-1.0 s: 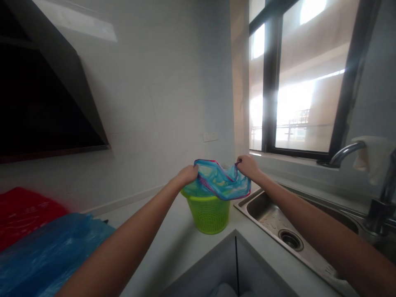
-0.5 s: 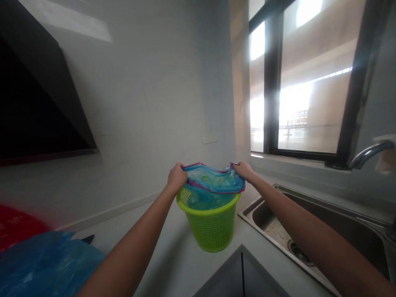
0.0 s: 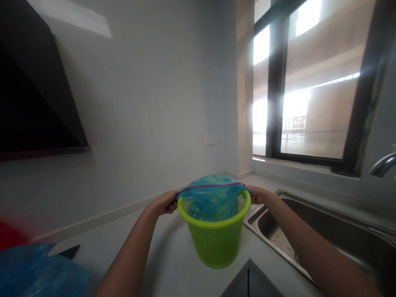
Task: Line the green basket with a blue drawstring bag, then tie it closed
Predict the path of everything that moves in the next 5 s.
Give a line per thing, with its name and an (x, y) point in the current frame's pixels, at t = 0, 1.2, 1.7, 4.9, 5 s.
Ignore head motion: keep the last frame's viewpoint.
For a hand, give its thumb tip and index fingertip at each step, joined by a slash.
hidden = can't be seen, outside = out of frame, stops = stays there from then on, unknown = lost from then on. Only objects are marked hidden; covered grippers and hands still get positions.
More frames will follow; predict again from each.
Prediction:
blue drawstring bag: (213, 196) (214, 198) (214, 201) (211, 209) (212, 209)
green plastic basket: (215, 230) (215, 230) (215, 230) (214, 240) (215, 240)
right hand: (239, 194)/(245, 194) (243, 193)/(243, 196) (256, 205)/(250, 207) (247, 197)/(258, 201) (247, 195)/(259, 199)

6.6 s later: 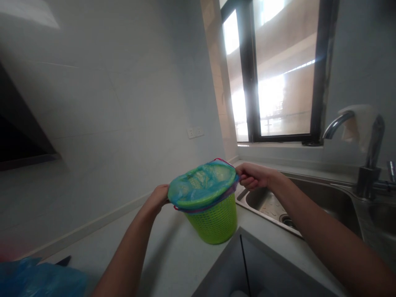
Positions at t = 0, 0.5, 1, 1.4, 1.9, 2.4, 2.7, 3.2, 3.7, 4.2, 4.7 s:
blue drawstring bag: (203, 186) (199, 188) (197, 194) (199, 193) (197, 192) (199, 192) (195, 195) (188, 193) (189, 185) (184, 186) (190, 183)
green plastic basket: (210, 213) (206, 214) (203, 217) stops
left hand: (179, 191)/(179, 190) (167, 185)/(164, 192) (174, 184)/(176, 189) (169, 183)/(167, 182) (163, 175)/(160, 174) (171, 192)/(170, 201) (170, 186)/(167, 197) (153, 172)/(152, 173) (161, 193)/(162, 171) (148, 173)/(137, 183) (163, 159)/(161, 166)
right hand: (237, 178)/(244, 174) (227, 169)/(233, 169) (223, 169)/(240, 188) (230, 182)/(242, 191) (215, 177)/(227, 192) (213, 153)/(218, 160) (198, 167)/(203, 170) (211, 154)/(213, 150) (225, 150)/(229, 145) (233, 149)/(231, 143) (233, 152)/(229, 140)

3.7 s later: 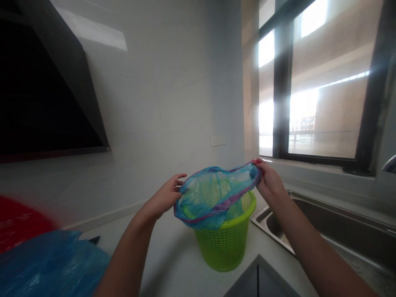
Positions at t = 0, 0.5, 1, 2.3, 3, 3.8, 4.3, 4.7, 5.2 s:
blue drawstring bag: (212, 196) (209, 197) (218, 196) (219, 201) (219, 202) (221, 203) stops
left hand: (186, 198)/(188, 176) (178, 177)/(168, 185) (197, 168)/(193, 173) (213, 173)/(216, 179) (211, 191)/(216, 170) (227, 183)/(229, 184) (224, 181)/(227, 181) (224, 183)/(224, 177) (227, 185)/(228, 176)
right hand: (254, 166)/(258, 161) (264, 167)/(263, 160) (264, 170)/(261, 156) (234, 164)/(230, 171) (222, 174)/(221, 182) (219, 177)/(226, 189) (225, 174)/(225, 173) (220, 180)/(220, 181) (219, 178)/(221, 181)

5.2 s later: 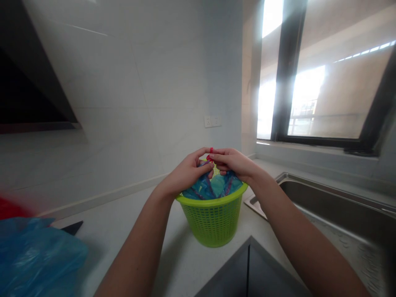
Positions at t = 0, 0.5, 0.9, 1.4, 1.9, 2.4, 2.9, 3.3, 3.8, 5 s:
blue drawstring bag: (211, 186) (213, 183) (212, 184) (212, 184) (213, 185) (211, 182) (209, 182) (208, 181) (208, 180) (209, 176)
left hand: (217, 164)/(219, 154) (219, 164)/(214, 170) (215, 156)/(211, 162) (212, 158)/(205, 164) (219, 164)/(215, 162) (211, 158)/(210, 160) (208, 158)/(209, 159) (204, 157)/(207, 158) (200, 157)/(201, 154) (192, 147)/(189, 139)
right hand: (209, 156)/(210, 161) (222, 146)/(222, 148) (213, 153)/(217, 161) (214, 156)/(211, 159) (212, 160)/(217, 160) (217, 160)/(210, 163) (209, 159)/(207, 160) (205, 159)/(204, 160) (209, 156)/(210, 160) (220, 145)/(218, 141)

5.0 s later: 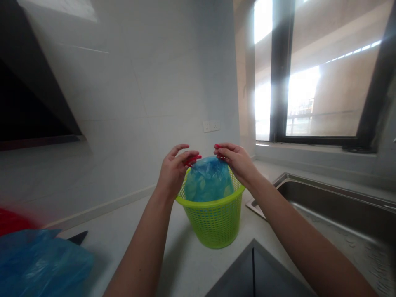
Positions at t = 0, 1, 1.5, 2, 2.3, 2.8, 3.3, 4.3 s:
blue drawstring bag: (209, 181) (209, 187) (207, 188) (206, 188) (208, 189) (210, 187) (214, 186) (221, 191)
left hand: (191, 154)/(188, 146) (198, 162)/(199, 153) (196, 160)/(199, 152) (187, 159)/(185, 165) (199, 186)/(182, 190) (208, 158)/(209, 170) (206, 167)/(207, 174) (239, 185)/(237, 184)
right hand: (218, 150)/(216, 147) (207, 171)/(202, 166) (207, 174)/(200, 170) (203, 176)/(196, 160) (204, 173)/(201, 168) (211, 165)/(205, 171) (222, 157)/(215, 157) (234, 151)/(231, 151)

